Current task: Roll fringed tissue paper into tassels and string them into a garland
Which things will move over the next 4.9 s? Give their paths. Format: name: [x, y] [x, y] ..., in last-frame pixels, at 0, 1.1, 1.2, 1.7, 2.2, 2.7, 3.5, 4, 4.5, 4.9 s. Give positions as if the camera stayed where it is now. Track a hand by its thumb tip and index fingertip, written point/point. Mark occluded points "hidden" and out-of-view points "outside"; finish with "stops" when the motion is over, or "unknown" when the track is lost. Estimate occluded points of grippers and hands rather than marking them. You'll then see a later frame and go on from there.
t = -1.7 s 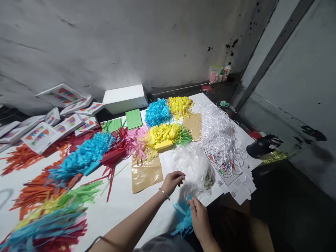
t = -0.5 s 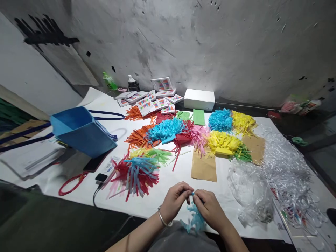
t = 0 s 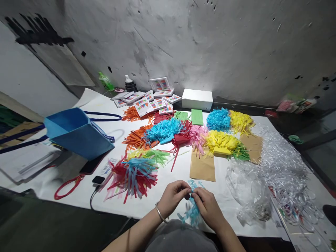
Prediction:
light blue tissue tassel: [192, 210] [131, 168] stops
left hand: [191, 191]/[191, 191] [148, 157]/[142, 152] [163, 164]/[159, 157] [199, 182]/[198, 180] [173, 175]/[175, 172] [111, 161]/[115, 160] [134, 156]/[135, 158] [144, 144]/[145, 147] stops
right hand: [193, 194]/[190, 201] [209, 204]/[205, 199] [218, 204]/[213, 201] [267, 207]/[262, 205] [214, 169]/[213, 167] [142, 151]/[142, 149] [143, 150]/[143, 150] [146, 143]/[147, 145] [142, 146]/[141, 148] [146, 142]/[147, 144]

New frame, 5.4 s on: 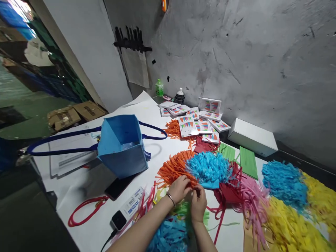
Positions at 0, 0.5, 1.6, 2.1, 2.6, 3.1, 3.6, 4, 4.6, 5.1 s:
orange fringed tissue sheet: hidden hidden hidden hidden hidden [233, 220] outside outside outside outside
left hand: [191, 188]/[191, 186] [189, 188]/[189, 185] [184, 189]/[188, 185] [188, 190]/[188, 185] [185, 186]/[189, 178] [167, 163]/[171, 158] outside outside outside outside
right hand: [195, 189]/[195, 187] [194, 190]/[193, 184] [191, 192]/[194, 185] [193, 189]/[196, 183] [194, 190]/[200, 183] [259, 232]/[254, 223] outside outside outside outside

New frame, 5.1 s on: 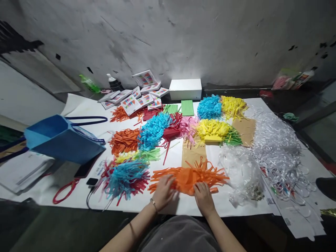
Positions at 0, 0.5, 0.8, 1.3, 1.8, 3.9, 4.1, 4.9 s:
left hand: [175, 189]/[176, 179] [184, 194]/[186, 194] [184, 187]/[185, 190] [183, 178]/[183, 181] [182, 175]/[182, 176] [183, 184]/[184, 185] [183, 181]/[183, 182] [183, 182]/[186, 184]
right hand: [196, 191]/[192, 186] [196, 196]/[193, 194] [196, 189]/[194, 191] [196, 178]/[196, 182] unknown

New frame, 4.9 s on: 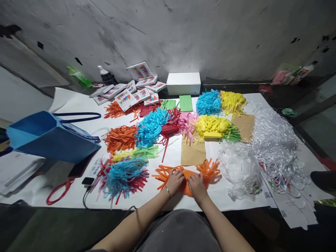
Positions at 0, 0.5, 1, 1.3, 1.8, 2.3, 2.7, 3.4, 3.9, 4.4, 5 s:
orange fringed tissue sheet: [187, 175] [189, 175] [189, 174] [193, 170] [227, 163] [195, 188] [184, 194] [198, 186] [214, 195] [229, 193] [199, 187]
orange fringed tissue sheet: [187, 188] [187, 188] [187, 188] [192, 186] [188, 179] [187, 172] stops
left hand: [183, 179]/[185, 181] [184, 175]/[184, 176] [187, 176]/[186, 178] [187, 186]/[189, 182] [185, 181]/[186, 184] [200, 187]/[195, 191] [190, 175]/[190, 182] [195, 157]/[195, 161] [231, 167]/[234, 169] [232, 163]/[230, 165] [192, 171]/[192, 175]
right hand: [189, 180]/[188, 181] [196, 176]/[196, 177] [191, 180]/[189, 179] [202, 170]/[200, 171] [242, 176]/[239, 172] [205, 189]/[197, 184] [191, 183]/[187, 176] [202, 181]/[200, 188] [222, 197]/[217, 203] [240, 188]/[233, 192] [205, 183]/[202, 189]

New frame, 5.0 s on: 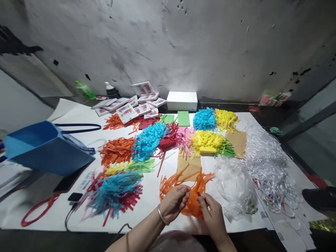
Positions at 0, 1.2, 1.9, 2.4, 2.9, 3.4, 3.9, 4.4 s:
orange fringed tissue sheet: [194, 203] [184, 209] [183, 211] [180, 216] [182, 217] [183, 217] [182, 216] [183, 209]
left hand: [188, 186]/[189, 190] [176, 195]/[177, 197] [178, 196]/[177, 202] [178, 199]/[175, 208] [182, 203]/[178, 211] [183, 200]/[182, 207] [182, 198]/[180, 207] [182, 198]/[181, 202]
right hand: [200, 199]/[198, 206] [187, 205]/[184, 212] [182, 204]/[182, 214] [180, 207]/[178, 214] [182, 207]/[180, 217] [184, 203]/[182, 211] [184, 202]/[183, 210] [183, 201]/[182, 199]

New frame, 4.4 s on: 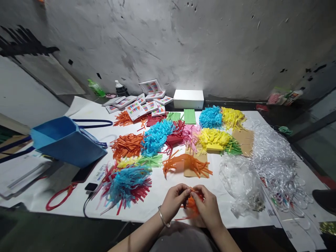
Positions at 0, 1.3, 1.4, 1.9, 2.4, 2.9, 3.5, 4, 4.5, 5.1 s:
orange fringed tissue sheet: [191, 202] [190, 190] [190, 190] [174, 190] [120, 158] stops
orange fringed tissue sheet: [186, 163] [186, 163] [186, 163] [186, 163] [169, 151] [174, 151] [179, 176] [180, 181] [175, 183] [176, 182]
left hand: [192, 190]/[191, 194] [183, 194]/[185, 197] [182, 195]/[184, 197] [153, 177]/[155, 180] [168, 171]/[167, 160] [177, 163]/[179, 161] [175, 189]/[178, 192] [182, 201]/[184, 194] [160, 193]/[164, 191] [170, 194]/[173, 192]
right hand: [193, 193]/[192, 191] [189, 196]/[184, 196] [189, 196]/[185, 197] [184, 192]/[184, 185] [181, 159]/[177, 156] [185, 172]/[181, 170] [202, 180]/[197, 175] [187, 194]/[182, 192] [193, 194]/[187, 193] [192, 199]/[186, 197]

